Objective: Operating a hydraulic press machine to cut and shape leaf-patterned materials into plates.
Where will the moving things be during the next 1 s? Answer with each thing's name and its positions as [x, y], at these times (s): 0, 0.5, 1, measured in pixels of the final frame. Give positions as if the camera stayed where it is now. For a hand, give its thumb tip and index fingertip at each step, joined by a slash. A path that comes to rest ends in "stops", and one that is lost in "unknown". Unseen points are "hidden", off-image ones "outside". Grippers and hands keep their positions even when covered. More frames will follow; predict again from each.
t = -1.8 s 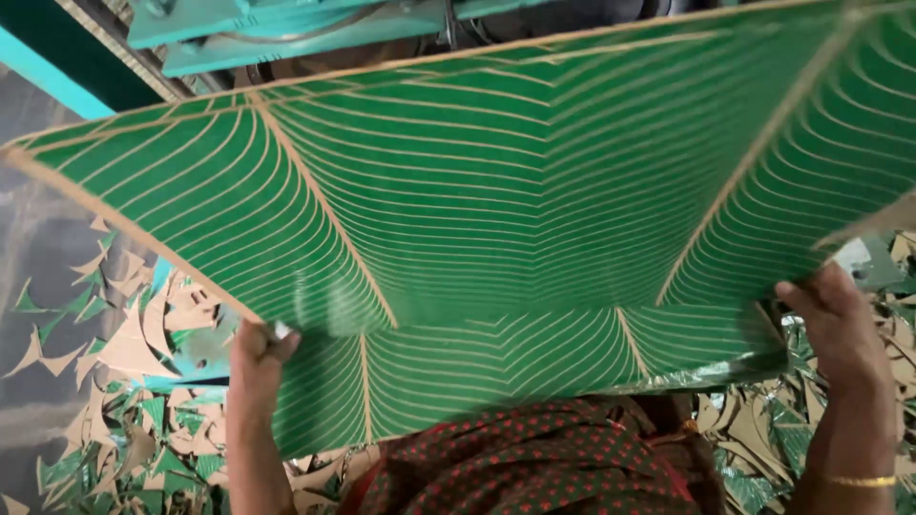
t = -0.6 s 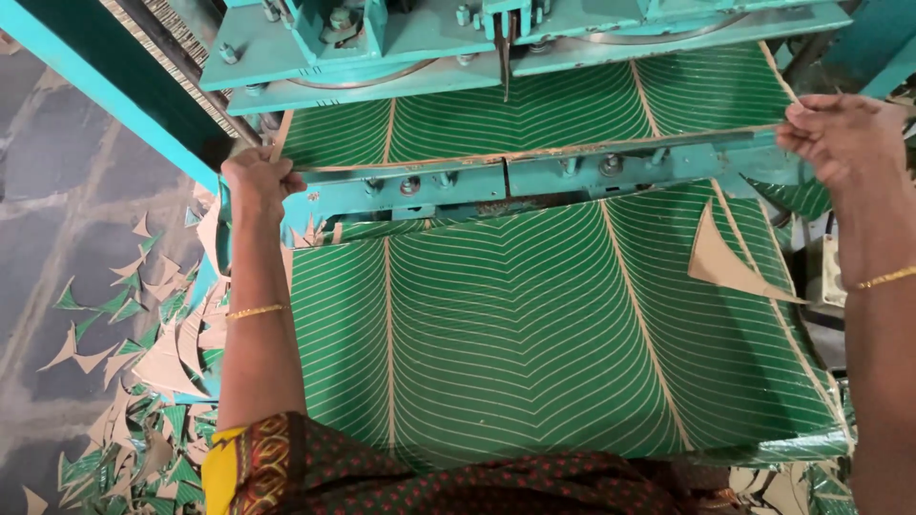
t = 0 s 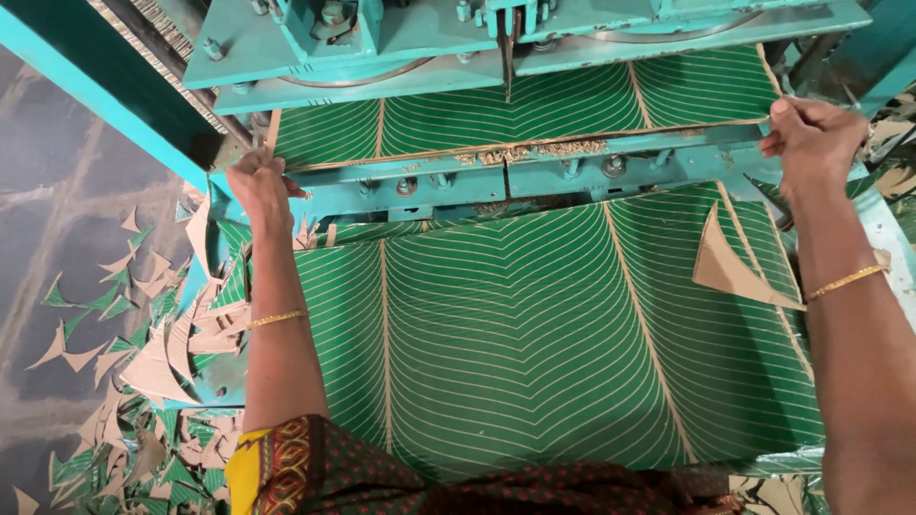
left hand: [279, 158]/[282, 152] [271, 166]/[236, 153] [362, 355]/[338, 309]
right hand: [776, 103]/[774, 105] [782, 122]/[812, 89] [831, 297]/[866, 278]

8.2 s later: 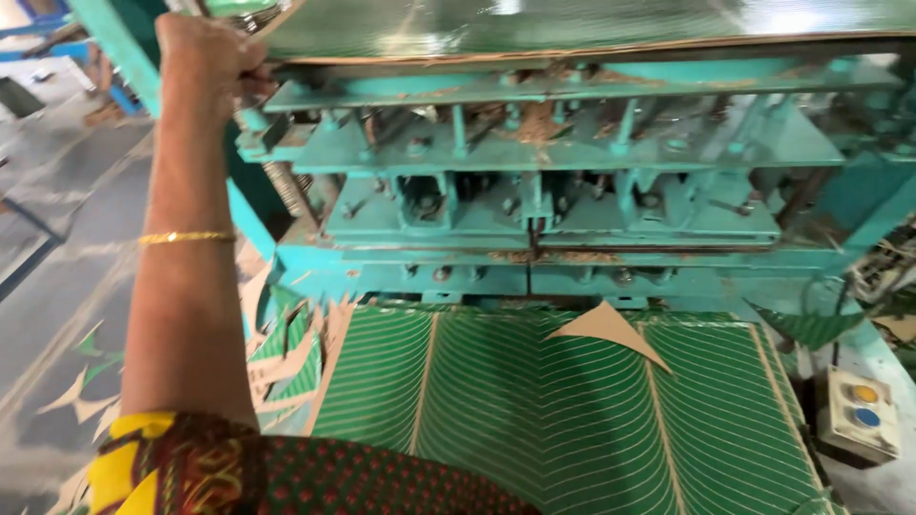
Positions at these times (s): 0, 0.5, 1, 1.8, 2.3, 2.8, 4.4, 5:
green leaf-patterned sheet: [544, 415] [544, 415] [544, 415] [544, 415] [544, 415] [544, 415] [567, 447] [557, 460]
triangular brown paper scrap: [607, 326] [607, 326] [607, 326] [640, 357] [326, 354] hidden hidden hidden
left hand: [262, 39]/[252, 41] [268, 33]/[256, 45] [366, 159]/[361, 133] [607, 406]/[597, 341] [393, 399]/[355, 359] [415, 410]/[383, 377] [360, 404]/[347, 403] [361, 415]/[351, 402]

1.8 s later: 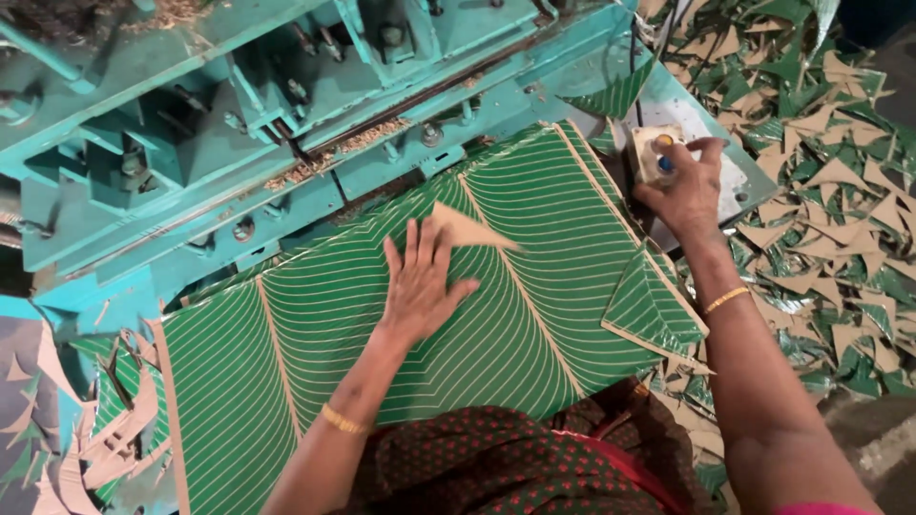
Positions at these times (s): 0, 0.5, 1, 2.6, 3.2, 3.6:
green leaf-patterned sheet: [401, 336] [401, 336] [401, 336] [433, 356] [404, 394] [480, 309]
triangular brown paper scrap: [464, 229] [136, 425] hidden hidden hidden hidden
left hand: [472, 280]/[436, 226] [277, 396]/[209, 386] [302, 394]/[250, 386] [247, 421]/[234, 428] [234, 444]/[218, 438] [236, 441]/[226, 422]

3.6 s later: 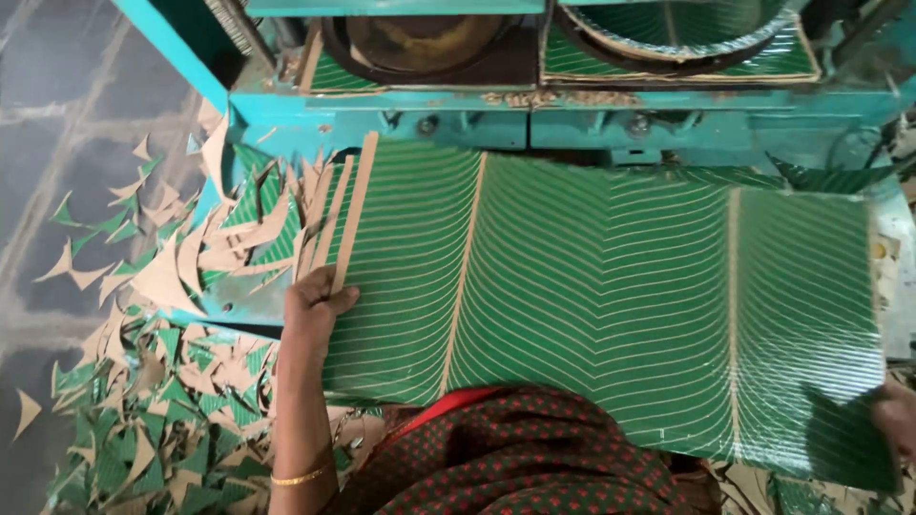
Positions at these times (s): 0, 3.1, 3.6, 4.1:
green leaf-patterned sheet: [601, 300] [527, 186] [568, 158] [562, 98]
left hand: [355, 294]/[352, 275] [262, 280]/[252, 251] [268, 240]/[268, 186] [307, 125]/[302, 116]

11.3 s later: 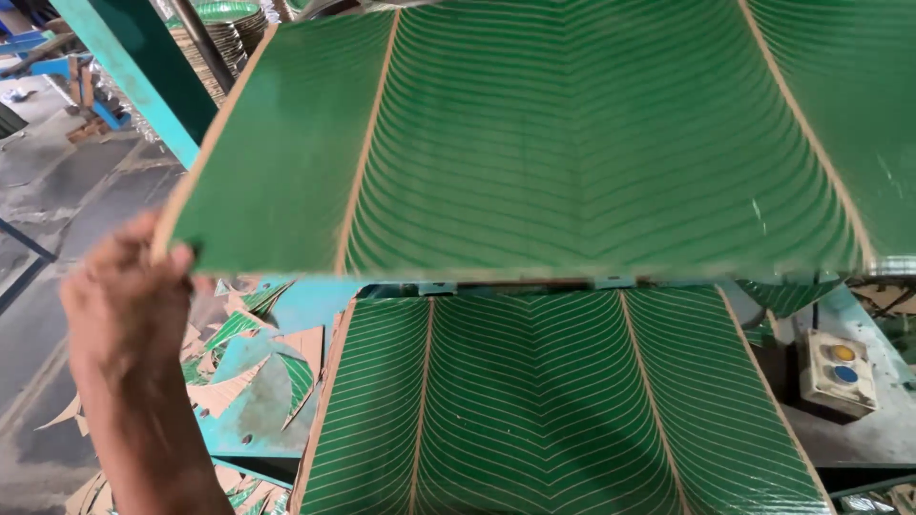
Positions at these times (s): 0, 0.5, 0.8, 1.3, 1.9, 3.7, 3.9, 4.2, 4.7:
green leaf-patterned sheet: [572, 136] [530, 1] outside outside [332, 37] hidden hidden hidden hidden
left hand: [185, 245]/[180, 213] [232, 41]/[218, 41] [241, 28]/[234, 23] [236, 33]/[227, 37] [280, 193]/[207, 172] [349, 354]/[318, 326] [425, 399]/[396, 350] [454, 402]/[430, 353] [635, 230]/[631, 167]

